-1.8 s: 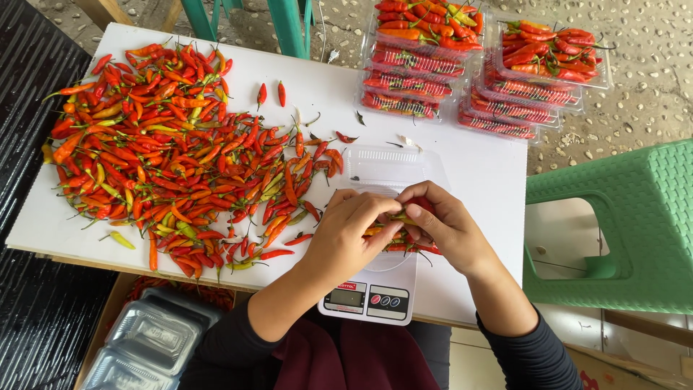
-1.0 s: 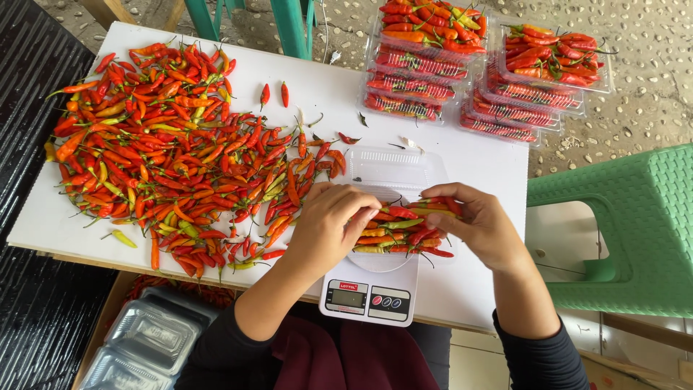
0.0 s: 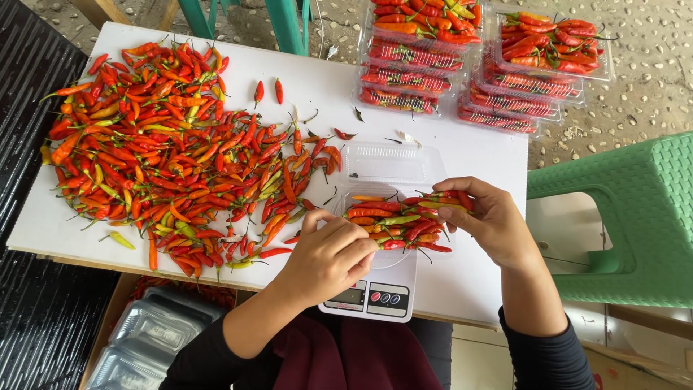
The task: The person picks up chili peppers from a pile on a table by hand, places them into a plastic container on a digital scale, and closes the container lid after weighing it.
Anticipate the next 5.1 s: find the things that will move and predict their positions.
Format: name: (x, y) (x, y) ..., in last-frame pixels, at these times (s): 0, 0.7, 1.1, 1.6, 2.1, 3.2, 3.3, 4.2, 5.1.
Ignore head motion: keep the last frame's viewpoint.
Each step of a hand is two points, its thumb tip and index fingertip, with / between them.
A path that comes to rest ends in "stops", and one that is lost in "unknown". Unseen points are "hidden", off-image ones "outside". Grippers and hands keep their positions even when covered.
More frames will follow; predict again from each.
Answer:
handful of red and yellow chili peppers: (448, 202) (445, 202) (441, 206) (414, 229) (410, 212) (445, 195) (448, 195) (439, 202) (453, 194)
left hand: (367, 246)/(373, 249) (389, 244)/(386, 249) (398, 248)/(399, 248) (403, 244)/(400, 224) (378, 219)/(374, 206) (360, 204)/(372, 200) (363, 201)/(374, 198) (385, 203)/(389, 203) (371, 213)/(375, 214)
right hand: (445, 212)/(442, 192) (441, 215)/(438, 195) (440, 216)/(431, 197) (414, 239)/(404, 221) (409, 213)/(403, 201) (429, 199)/(427, 187) (431, 200)/(432, 189) (417, 203)/(415, 193) (434, 203)/(430, 171)

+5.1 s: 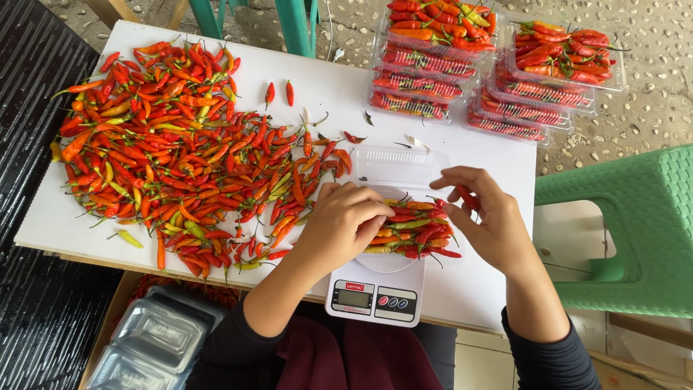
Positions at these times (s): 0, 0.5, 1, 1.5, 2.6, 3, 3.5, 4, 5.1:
handful of red and yellow chili peppers: (463, 198) (438, 227) (427, 221) (392, 218) (392, 218) (392, 218) (392, 218) (392, 218) hidden
orange-red chili pepper: hidden hidden hidden hidden hidden hidden (256, 242) hidden (176, 253)
left hand: (384, 216)/(389, 217) (397, 228)/(402, 223) (409, 241)/(414, 236) (401, 232)/(403, 224) (381, 229)/(387, 223) (330, 221)/(335, 210) (266, 236)/(270, 226) (293, 231)/(297, 216) (193, 233)/(200, 224)
right hand: (447, 207)/(444, 175) (441, 234)/(429, 220) (429, 232)/(424, 229) (449, 212)/(440, 199) (408, 230)/(405, 230) (387, 212)/(384, 198) (312, 182)/(293, 164) (340, 180)/(327, 163) (218, 134)/(210, 121)

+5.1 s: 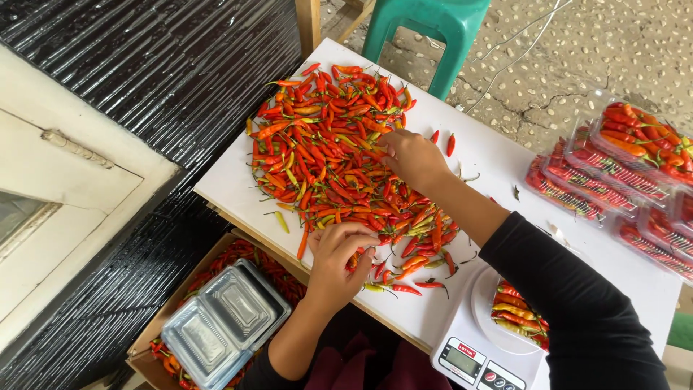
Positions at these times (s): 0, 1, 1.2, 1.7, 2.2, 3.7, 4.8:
handful of red and orange chili peppers: hidden (355, 169) (365, 145) hidden hidden (553, 260) (638, 350)
orange-red chili pepper: (353, 261) (338, 260) (332, 261) (331, 254) (328, 252) (495, 271) (540, 302)
left hand: (373, 250)/(382, 244) (357, 244)/(365, 241) (352, 245)/(360, 241) (347, 242)/(357, 238) (345, 239)/(355, 236) (510, 277)/(522, 266) (552, 308)/(564, 303)
right hand: (386, 161)/(384, 148) (358, 178)/(354, 162) (368, 156)/(366, 145) (327, 150)/(335, 143) (330, 153)/(330, 142) (525, 279)/(519, 270) (611, 340)/(613, 330)

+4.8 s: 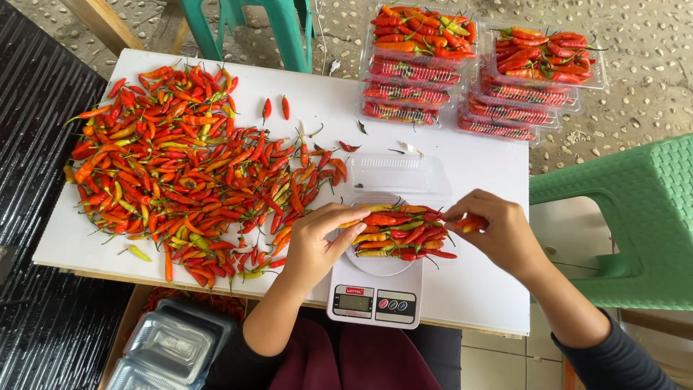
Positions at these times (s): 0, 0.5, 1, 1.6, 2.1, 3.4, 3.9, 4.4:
handful of red and orange chili peppers: (470, 224) (474, 232) (452, 226) (462, 215) (454, 210) (422, 220) (432, 223) (444, 207)
orange-red chili pepper: (351, 223) (355, 225) (364, 235) hidden hidden hidden hidden hidden
left hand: (363, 224)/(370, 214) (367, 224)/(373, 215) (389, 225)/(394, 221) (367, 216)/(381, 208) (369, 221)/(379, 208) (373, 229)/(383, 216) (386, 235)/(395, 223) (386, 238)/(395, 216)
right hand: (450, 225)/(448, 216) (467, 235)/(451, 220) (423, 234)/(424, 218) (447, 214)/(441, 206) (441, 213)/(434, 201) (415, 222)/(396, 211) (421, 227)/(409, 216) (442, 217)/(438, 201)

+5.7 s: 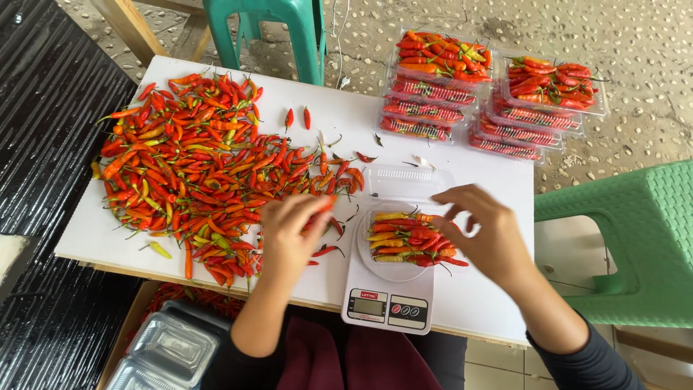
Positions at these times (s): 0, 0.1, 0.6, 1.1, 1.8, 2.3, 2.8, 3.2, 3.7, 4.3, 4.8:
clear plastic clamshell container: (412, 219) (412, 219) (412, 219) (418, 221) (417, 241) (404, 219) (329, 96) (333, 86) (316, 98) (322, 107) (337, 100)
orange-red chili pepper: (323, 208) (294, 200) hidden hidden hidden hidden hidden hidden hidden hidden hidden
small white scrap: (422, 161) (422, 161) (422, 161) (422, 161) (422, 161) (422, 161) (422, 161) (422, 161) (422, 161) (432, 160) (439, 158)
left hand: (329, 213)/(330, 200) (299, 205)/(299, 191) (356, 218)/(350, 191) (382, 210)/(364, 169) (382, 254)/(362, 217) (363, 237)/(344, 185) (270, 78)/(280, 77) (328, 123)/(318, 104) (257, 76)/(273, 93) (295, 99)/(283, 101) (320, 105)/(343, 81)
right hand: (433, 221)/(435, 200) (460, 212)/(460, 187) (446, 196)/(452, 177) (469, 198)/(467, 170) (465, 257)/(469, 224) (445, 227)/(446, 205) (368, 105)/(373, 107) (371, 95)/(363, 103) (356, 110)/(361, 112) (372, 135)/(369, 130) (448, 146)/(441, 148)

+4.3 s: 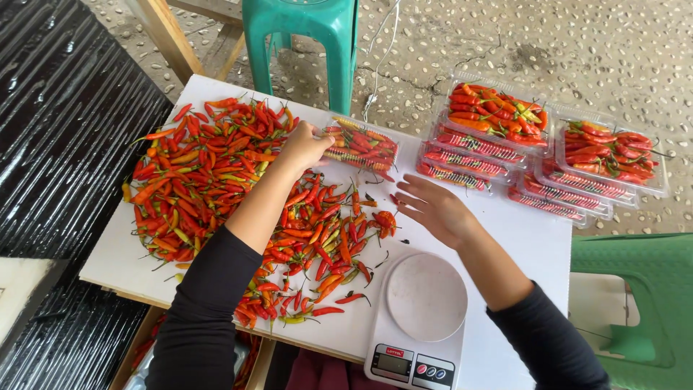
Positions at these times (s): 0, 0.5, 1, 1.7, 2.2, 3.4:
clear plastic clamshell container: (358, 146) (378, 149) (370, 148) stops
small white scrap: (465, 208) (472, 205) (474, 198) (482, 200) (484, 197) (463, 222)
left hand: (332, 138)/(318, 136) (360, 152)/(388, 131) (394, 180)/(397, 149) (399, 169)/(402, 150) (385, 172)/(404, 155) (376, 178)/(401, 143)
right hand: (411, 187)/(406, 177) (483, 194)/(475, 196) (485, 197)/(473, 196) (486, 198)/(474, 198) (486, 196)/(475, 196) (492, 212)/(478, 213)

